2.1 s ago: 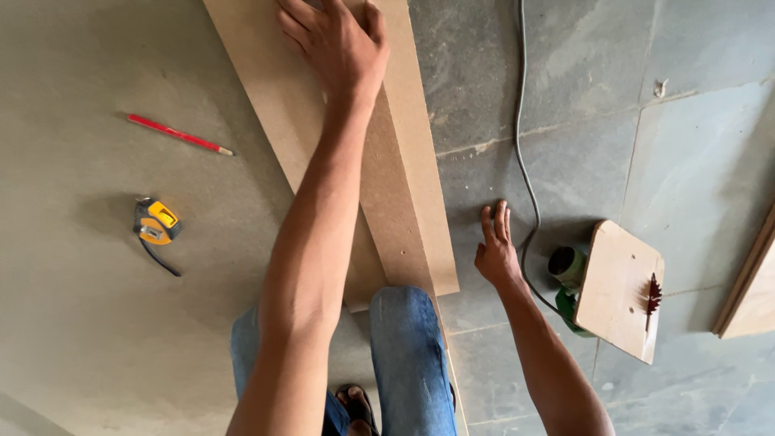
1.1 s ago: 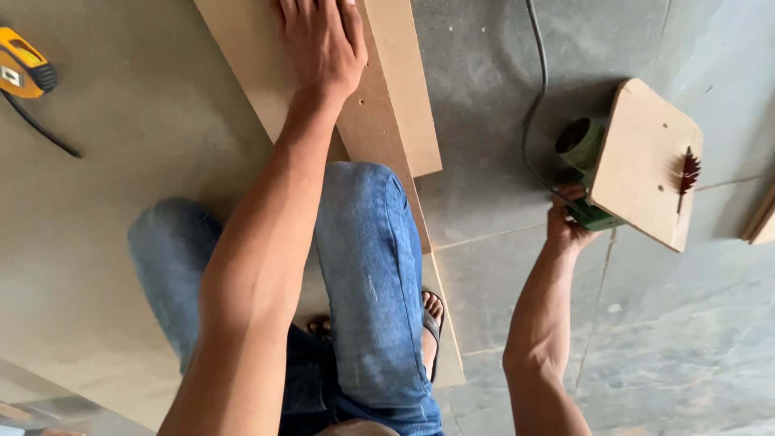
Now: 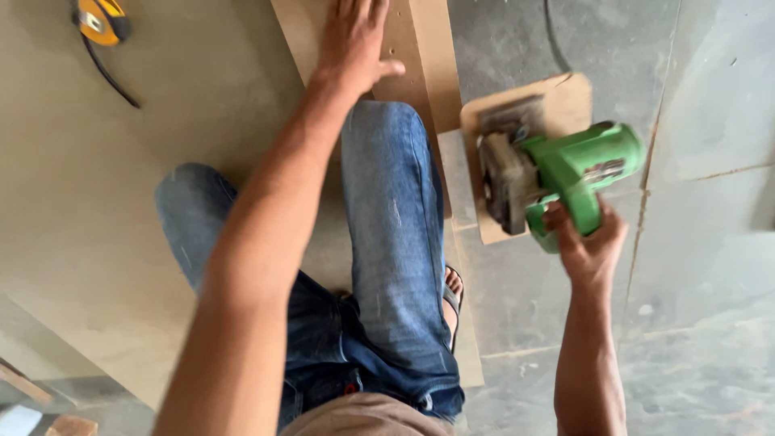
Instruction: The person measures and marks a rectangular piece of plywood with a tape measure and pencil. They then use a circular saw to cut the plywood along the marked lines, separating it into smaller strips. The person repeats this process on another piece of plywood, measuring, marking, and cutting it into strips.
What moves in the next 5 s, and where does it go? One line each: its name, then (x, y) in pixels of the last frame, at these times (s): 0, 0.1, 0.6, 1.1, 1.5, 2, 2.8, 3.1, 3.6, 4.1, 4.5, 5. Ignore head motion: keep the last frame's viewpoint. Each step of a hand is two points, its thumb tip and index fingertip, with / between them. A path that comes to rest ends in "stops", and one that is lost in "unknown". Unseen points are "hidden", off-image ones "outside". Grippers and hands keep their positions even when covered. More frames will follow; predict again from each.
green circular saw with wooden base plate: (551, 167) (536, 170) (515, 172) (515, 171) (512, 167) (509, 160) (504, 100) (500, 71) (500, 25) outside outside outside
left hand: (400, 67)/outside (405, 80)/outside (409, 89)/outside (407, 90)/outside (405, 95)/outside (404, 98)/outside (404, 92)/outside (404, 95)/outside (406, 103)/outside (400, 83)/outside outside outside
right hand: (559, 205)/(559, 198) (538, 208)/(542, 200) (502, 206)/(512, 215) (502, 204)/(508, 205) (501, 199)/(504, 199) (499, 190)/(503, 189) (494, 126)/(502, 137) (490, 93)/(499, 106) (486, 36)/(495, 47) outside/(496, 12) outside/(502, 11) outside

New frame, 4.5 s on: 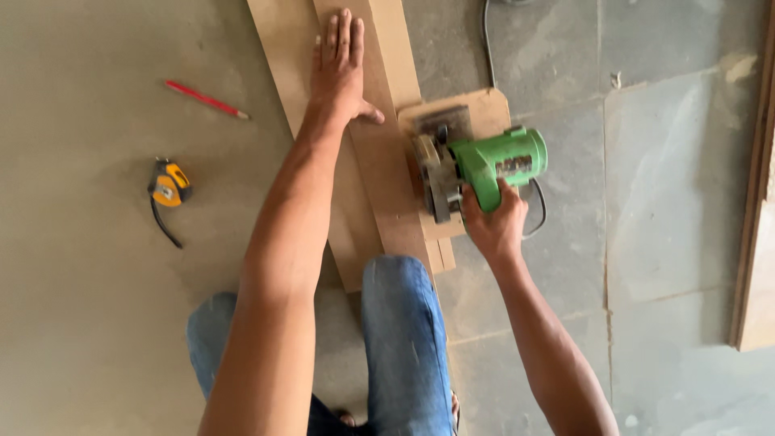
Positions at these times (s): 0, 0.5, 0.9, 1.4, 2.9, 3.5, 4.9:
green circular saw with wooden base plate: (472, 163) (468, 32) (442, 73) (432, 54) outside outside hidden
left hand: (378, 126)/(355, 23) (387, 107)/(363, 3) (382, 127)/(357, 18) (386, 127)/(361, 34) outside outside (376, 125)/(367, 104)
right hand: (468, 186)/(479, 192) (471, 143)/(481, 157) (450, 77)/(462, 91) (439, 45)/(449, 61) outside outside (506, 181)/(530, 165)

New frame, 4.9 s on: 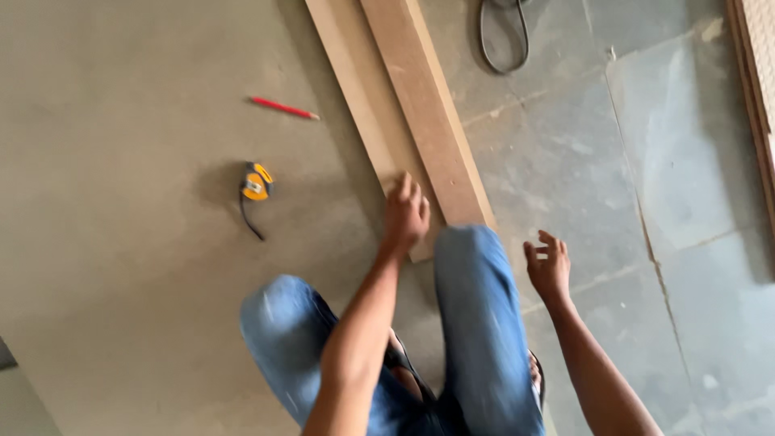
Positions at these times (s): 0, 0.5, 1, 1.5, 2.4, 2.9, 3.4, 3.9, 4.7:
wide light brown plywood board: (373, 109) (396, 93) (415, 142) (436, 145) (445, 150) (437, 136) (481, 112) (634, 122) (374, 151)
long narrow brown wooden strip: (421, 109) (476, 114) (504, 249) stops
left hand: (421, 198)/(412, 183) (451, 180)/(455, 154) (404, 246)/(394, 221) (402, 246)/(392, 220) (443, 223)/(429, 201) (419, 199)/(414, 181) (413, 169)/(402, 142) (610, 55)/(587, 34) (440, 202)/(385, 174)
right hand: (521, 245)/(536, 233) (472, 262)/(524, 216) (514, 201)/(522, 189) (439, 231)/(443, 200) (526, 215)/(530, 196) (476, 197)/(483, 182) (551, 176)/(565, 169) (566, 204)/(589, 191) (505, 164)/(526, 115)

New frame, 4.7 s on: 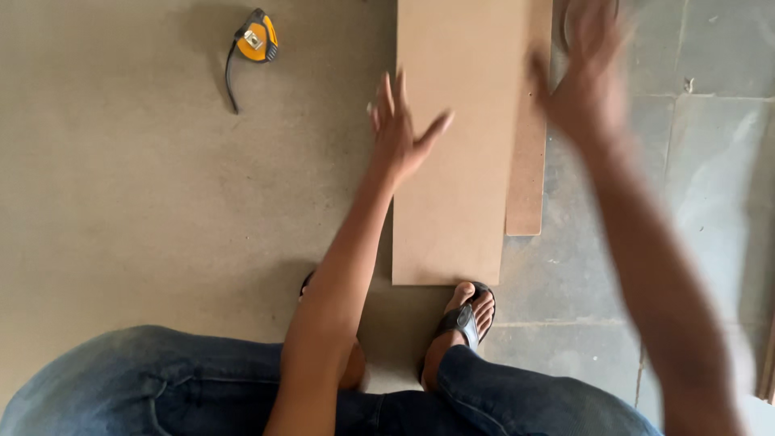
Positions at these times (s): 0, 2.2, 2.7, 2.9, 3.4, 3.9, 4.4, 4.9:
yellow and black tape measure: (256, 39) (256, 39) (256, 39) (256, 39) (242, 81) (71, 4) outside outside
small grey rectangular panel: hidden outside (108, 36) (158, 78) (194, 90) stops
left hand: (448, 111)/(395, 64) outside (76, 130)/(106, 143) (137, 169)/(170, 192) (190, 195)/(186, 219) (202, 106)/(224, 110) (85, 35)/(106, 61) (125, 23)/(126, 43)
right hand: (530, 84)/(573, 23) outside outside (271, 110)/(261, 80) (291, 153)/(281, 97) (190, 105)/(159, 37) (206, 7)/outside outside

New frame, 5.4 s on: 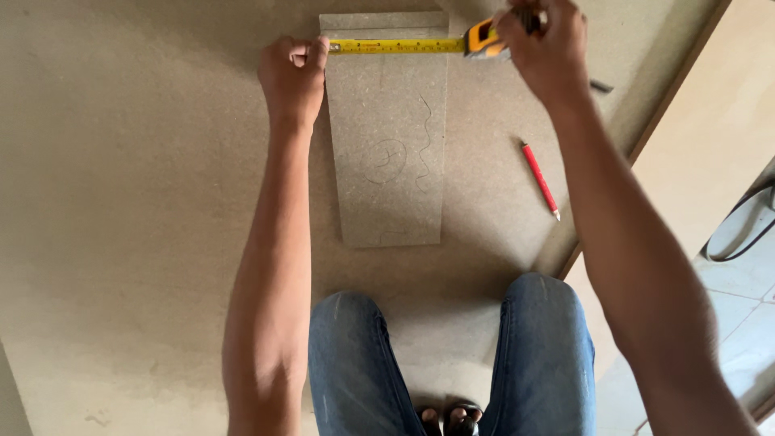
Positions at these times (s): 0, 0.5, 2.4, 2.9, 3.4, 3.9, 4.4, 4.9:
yellow and black tape measure: (499, 34) (466, 172) hidden (553, 85) (553, 85) (502, 139) (594, 423) (644, 397)
red pencil: (540, 179) (540, 179) (540, 179) (540, 179) (540, 179) (567, 97) (540, 343) (650, 358)
small grey rectangular panel: (387, 133) (359, 86) hidden hidden hidden hidden hidden hidden
left hand: (323, 31)/(322, 47) (357, 183)/(306, 163) outside outside (409, 94)/(390, 53) (430, 108)/(458, 55) (485, 306)/(486, 273) (475, 294)/(466, 296)
right hand: (502, 21)/(509, 12) (449, 169)/(472, 128) outside outside outside (542, 98)/(556, 82) (483, 328)/(519, 274) (604, 335)/(629, 315)

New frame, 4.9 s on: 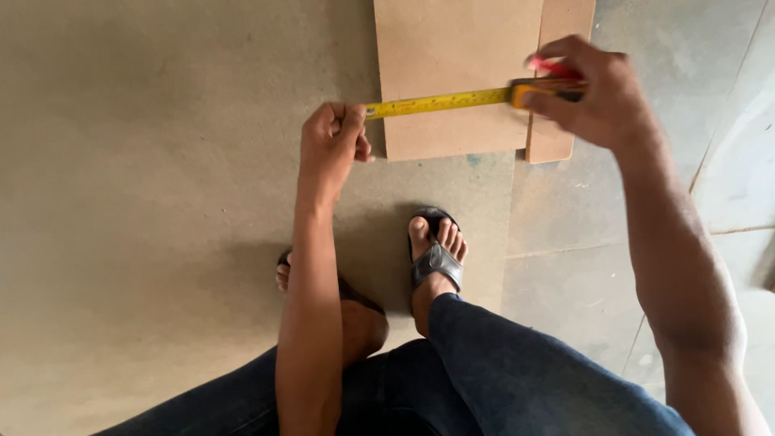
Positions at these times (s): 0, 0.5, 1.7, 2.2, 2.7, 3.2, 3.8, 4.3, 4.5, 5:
yellow and black tape measure: (545, 93) (567, 105) (513, 56) (512, 54) (504, 55) (507, 49) (511, 44) stops
red pencil: (555, 68) (582, 63) (538, 14) (549, 19) (535, 17) (570, 21) (474, 83) (474, 70) (471, 65) (471, 62)
left hand: (361, 106)/(362, 120) (384, 120)/(370, 132) (329, 88)/(321, 108) (337, 98)/(332, 98) (359, 121)/(340, 92) (389, 124)/(384, 89) stops
right hand: (525, 101)/(543, 65) (549, 93)/(570, 80) (518, 39)/(539, 52) (525, 23)/(535, 41) (519, 18)/(530, 39) (573, 18)/(549, 31) (440, 75)/(439, 68) (437, 73)/(443, 76) (437, 70)/(443, 71) (438, 66)/(444, 68)

